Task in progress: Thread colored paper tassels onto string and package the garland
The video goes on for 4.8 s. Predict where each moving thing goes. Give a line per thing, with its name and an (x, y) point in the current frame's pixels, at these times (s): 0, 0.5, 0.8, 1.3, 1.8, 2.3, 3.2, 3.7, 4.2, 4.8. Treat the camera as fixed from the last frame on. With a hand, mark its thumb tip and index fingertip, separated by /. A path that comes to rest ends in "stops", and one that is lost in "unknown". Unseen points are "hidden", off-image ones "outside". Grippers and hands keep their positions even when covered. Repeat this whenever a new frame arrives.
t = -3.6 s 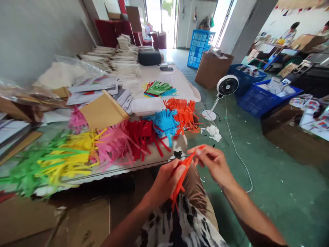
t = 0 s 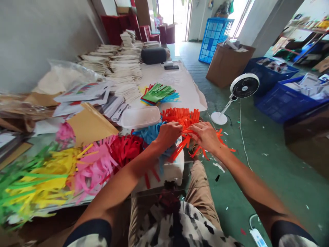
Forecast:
orange fringed paper sheet: (186, 128) (186, 129) (185, 129) (184, 127) (185, 121) (180, 120) (183, 183) (197, 178) (193, 172) (187, 183)
left hand: (181, 131)/(179, 133) (184, 132)/(184, 132) (179, 139)/(179, 141) (183, 123)/(183, 121) (170, 119)/(170, 117) (169, 108)/(169, 106) (163, 190)/(172, 169) (190, 194)/(194, 176) (185, 184)/(191, 173) (171, 198)/(181, 194)
right hand: (188, 133)/(188, 130) (189, 132)/(187, 132) (191, 134)/(189, 135) (189, 124)/(188, 126) (189, 106)/(189, 110) (177, 99)/(179, 103) (208, 205)/(220, 203) (214, 180)/(215, 179) (198, 189)/(190, 171) (202, 192)/(191, 186)

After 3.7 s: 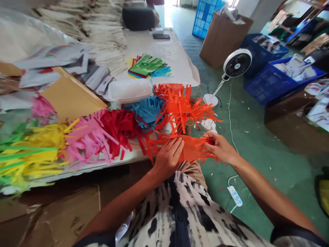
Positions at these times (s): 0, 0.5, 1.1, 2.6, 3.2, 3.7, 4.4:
orange fringed paper sheet: (188, 148) (184, 142) (177, 152) (175, 146) (181, 144) (176, 145) (183, 149)
left hand: (182, 156)/(186, 142) (178, 148)/(183, 140) (165, 159)/(174, 155) (167, 146)/(163, 149) (173, 155)/(180, 152) (161, 159)/(169, 156) (177, 155)/(181, 151)
right hand: (203, 144)/(204, 143) (189, 150)/(182, 136) (192, 153)/(183, 148) (183, 142)/(189, 147) (192, 141)/(192, 135) (190, 154)/(183, 148) (192, 154)/(188, 153)

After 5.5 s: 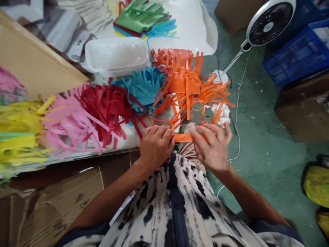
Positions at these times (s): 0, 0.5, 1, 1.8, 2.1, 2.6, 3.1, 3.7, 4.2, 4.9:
orange fringed paper sheet: (182, 138) (177, 137) (187, 139) (187, 138) (180, 138) (187, 137) (184, 137) (186, 137) (182, 145) (182, 148)
left hand: (174, 137)/(174, 134) (155, 139)/(162, 137) (181, 143)/(185, 143) (179, 139)/(183, 137) (164, 143)/(171, 142) (180, 140)/(182, 140) (179, 136)/(175, 136) (174, 142)/(183, 138) (180, 151)/(185, 148) (196, 155)/(189, 151)
right hand: (194, 139)/(190, 134) (198, 146)/(193, 137) (197, 143)/(192, 141) (195, 138)/(191, 137) (201, 145)/(193, 141) (195, 141)/(193, 139) (195, 137)/(196, 137) (198, 141)/(192, 137) (189, 146)/(185, 145) (196, 137)/(190, 139)

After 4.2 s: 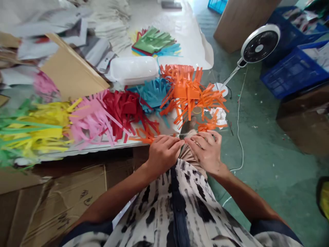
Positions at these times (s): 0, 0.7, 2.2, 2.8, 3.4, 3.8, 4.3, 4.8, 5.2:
orange fringed paper sheet: (184, 140) (183, 135) (134, 132) (130, 157) (137, 183) (130, 199) (130, 179) (130, 171) (134, 167)
left hand: (182, 146)/(186, 143) (193, 137)/(188, 138) (135, 115)/(138, 118) (127, 146)/(130, 148) (145, 182)/(146, 179) (144, 191)/(145, 189) (143, 173)/(143, 173) (140, 167)/(139, 167) (145, 162)/(143, 163)
right hand: (189, 142)/(185, 140) (194, 126)/(189, 128) (145, 67)/(143, 69) (125, 140)/(126, 143) (148, 176)/(150, 175) (148, 188)/(148, 187) (145, 170)/(146, 172) (144, 164)/(142, 164) (147, 160)/(145, 161)

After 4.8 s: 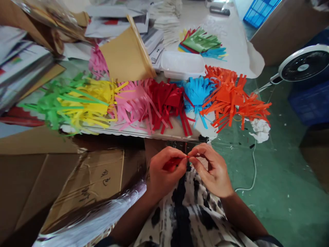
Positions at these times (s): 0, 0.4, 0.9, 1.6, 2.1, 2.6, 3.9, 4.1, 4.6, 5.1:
orange fringed paper sheet: (176, 163) (180, 159) (192, 158) (220, 155) (221, 150) (223, 151) (224, 148) (224, 146) (239, 151) outside
left hand: (186, 160)/(187, 160) (190, 157)/(190, 158) (204, 157)/(202, 157) (231, 156)/(230, 153) (232, 148)/(233, 151) (234, 149)/(236, 153) (233, 144)/(229, 149) (234, 145)/(231, 141) (234, 146)/(230, 153) (212, 127)/(216, 125)
right hand: (191, 158)/(190, 158) (192, 155)/(192, 156) (209, 155)/(208, 159) (240, 152)/(236, 156) (238, 150)/(236, 151) (239, 151)/(239, 153) (241, 148)/(240, 143) (247, 146)/(246, 149) (261, 145)/(255, 141) outside

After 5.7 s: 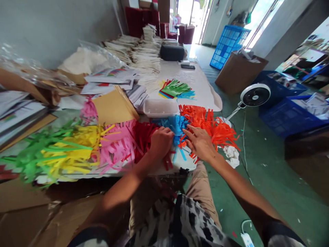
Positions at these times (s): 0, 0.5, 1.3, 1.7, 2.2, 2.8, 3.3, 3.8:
blue fringed paper sheet: (176, 128) (175, 130) (172, 130) (170, 126) (191, 144) (225, 184) (226, 212) (215, 179)
left hand: (173, 136)/(174, 139) (173, 129)/(174, 128) (157, 123)/(157, 121) (160, 130)/(166, 128) (162, 143)/(167, 139) (228, 189)/(221, 179) (211, 229)/(217, 208) (190, 188)/(197, 193)
right hand: (188, 139)/(184, 130) (184, 132)/(182, 122) (182, 115)/(179, 115) (181, 100)/(180, 101) (228, 119)/(224, 122) (255, 186)/(236, 169) (239, 197)/(240, 200) (229, 166)/(231, 166)

